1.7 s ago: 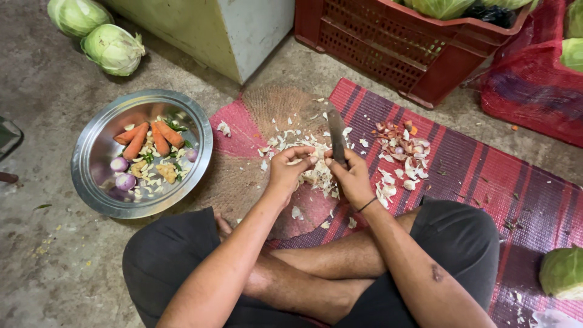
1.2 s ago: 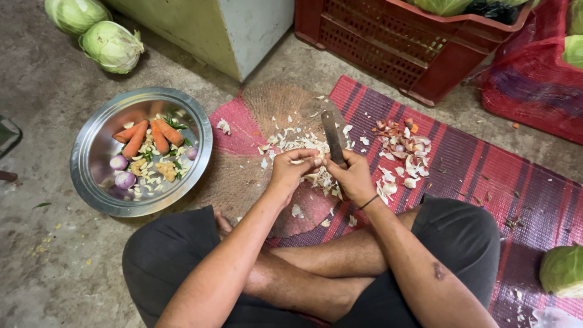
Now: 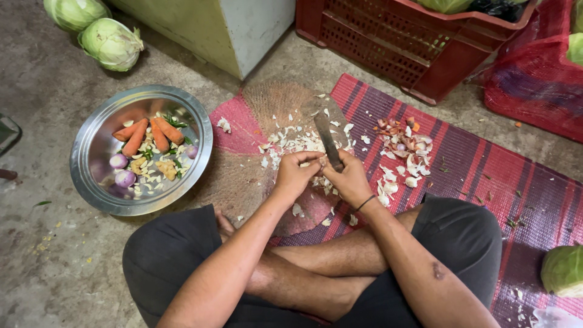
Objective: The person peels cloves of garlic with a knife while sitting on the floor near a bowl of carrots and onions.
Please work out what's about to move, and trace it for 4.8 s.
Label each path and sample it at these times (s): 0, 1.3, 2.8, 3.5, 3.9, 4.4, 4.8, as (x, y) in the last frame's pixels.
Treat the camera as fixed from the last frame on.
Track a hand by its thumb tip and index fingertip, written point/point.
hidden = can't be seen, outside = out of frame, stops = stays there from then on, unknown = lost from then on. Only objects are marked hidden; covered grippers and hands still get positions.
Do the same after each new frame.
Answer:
knife with wooden handle: (331, 149) (336, 146) (337, 151) (342, 148) (360, 141) (354, 144) (351, 143)
chunk of unpeeled garlic: hidden (311, 175) (310, 174) (310, 172) (308, 172) (249, 140) (117, 126)
left hand: (321, 162)/(323, 156) (320, 161)/(322, 153) (318, 158)/(322, 156) (311, 159)/(321, 151) (306, 162)/(319, 148) (251, 116)/(255, 116) (105, 87)/(109, 95)
right hand: (323, 165)/(325, 164) (329, 161)/(331, 164) (330, 162)/(328, 165) (334, 157)/(332, 159) (341, 151)/(346, 151) (339, 153)/(342, 158) (336, 154)/(342, 163)

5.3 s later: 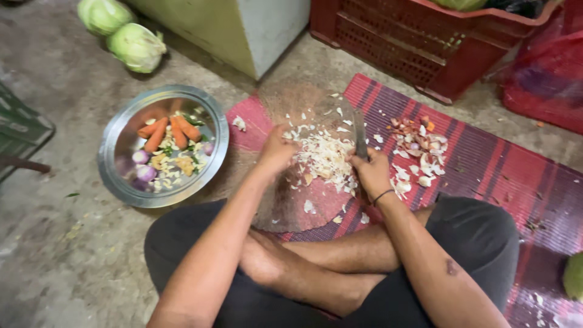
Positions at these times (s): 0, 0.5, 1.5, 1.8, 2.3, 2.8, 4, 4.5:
knife with wooden handle: (361, 144) (357, 146) (349, 148) (349, 148) (351, 149) (342, 152) (344, 151) (348, 150)
small garlic clove: hidden hidden (317, 151) (320, 154) (311, 153) (312, 148) (333, 158) (330, 156)
left hand: (295, 145)/(294, 132) (320, 176)/(326, 171) (317, 152)/(321, 146) (322, 155)/(324, 151) (316, 152)/(318, 150) (315, 149)/(317, 143) (329, 160)/(333, 155) (330, 157)/(331, 150)
right hand: (349, 156)/(349, 157) (340, 158)/(347, 162) (336, 165)/(336, 152) (336, 163)/(338, 151) (339, 161)/(341, 154) (338, 166)/(334, 161) (337, 165)/(337, 168) (340, 161)/(338, 164)

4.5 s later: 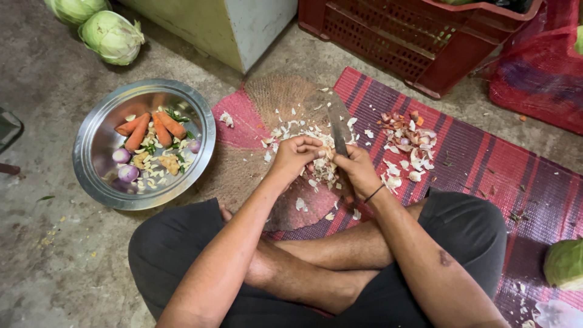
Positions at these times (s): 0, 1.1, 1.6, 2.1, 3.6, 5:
left hand: (321, 152)/(322, 145) (324, 155)/(324, 149) (321, 155)/(322, 143) (325, 158)/(330, 145) (323, 148)/(325, 144) (308, 150)/(314, 143)

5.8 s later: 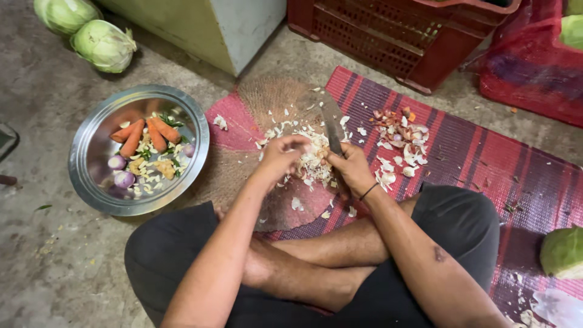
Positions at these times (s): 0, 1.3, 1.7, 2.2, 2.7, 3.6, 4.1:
knife with wooden handle: (333, 140) (332, 145) (324, 148) (337, 138) stops
small garlic clove: hidden (322, 156) (306, 146) (312, 145) (323, 152) stops
left hand: (306, 149)/(308, 144) (317, 160)/(321, 153) (308, 146)/(308, 140) (306, 145)/(309, 139) (319, 153)/(320, 150) (319, 154)/(317, 151) (322, 154)/(324, 150)

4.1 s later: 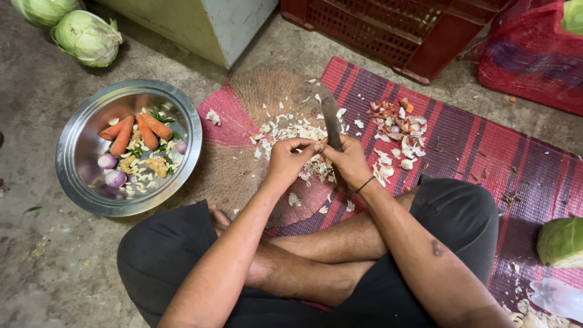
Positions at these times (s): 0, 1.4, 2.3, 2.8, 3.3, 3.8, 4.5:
knife with wooden handle: (332, 132) (335, 132) (334, 134) (335, 135) (332, 147) (331, 146) (326, 139)
plump garlic clove: hidden hidden hidden hidden (318, 154) (311, 151) (305, 139)
left hand: (316, 147)/(318, 143) (309, 143)/(312, 143) (312, 146)/(314, 144) (200, 121)/(206, 120) (311, 157)/(310, 150) (307, 151)/(310, 150) (301, 138)/(304, 133)

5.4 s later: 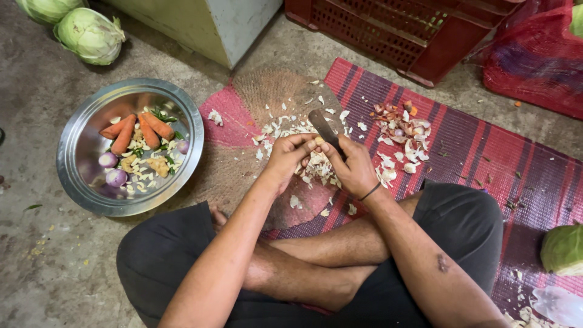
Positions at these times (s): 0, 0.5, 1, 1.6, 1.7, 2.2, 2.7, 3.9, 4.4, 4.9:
knife with wooden handle: (329, 135) (329, 130) (320, 140) (331, 138) (331, 138) (310, 150) (334, 129) (332, 133) (304, 164) (342, 127)
plump garlic clove: (318, 141) (320, 141) (313, 152) (325, 142) (326, 143) (301, 154) (306, 133) (323, 143) (311, 134) (318, 137)
left hand: (316, 143)/(321, 138) (317, 142)/(322, 139) (311, 146)/(313, 144) (314, 143)/(326, 141) (316, 145)/(325, 143) (303, 140)/(309, 138) (302, 137)/(303, 126) (317, 147)/(320, 139) (305, 137)/(306, 130) (310, 140)/(314, 130)
right hand: (323, 145)/(325, 144) (328, 139)/(331, 155) (320, 148)/(325, 153) (334, 141)/(329, 157) (333, 141)/(331, 158) (313, 163)/(324, 176) (329, 146)/(330, 148) (333, 140)/(338, 160) (308, 171)/(316, 175) (330, 146)/(334, 147)

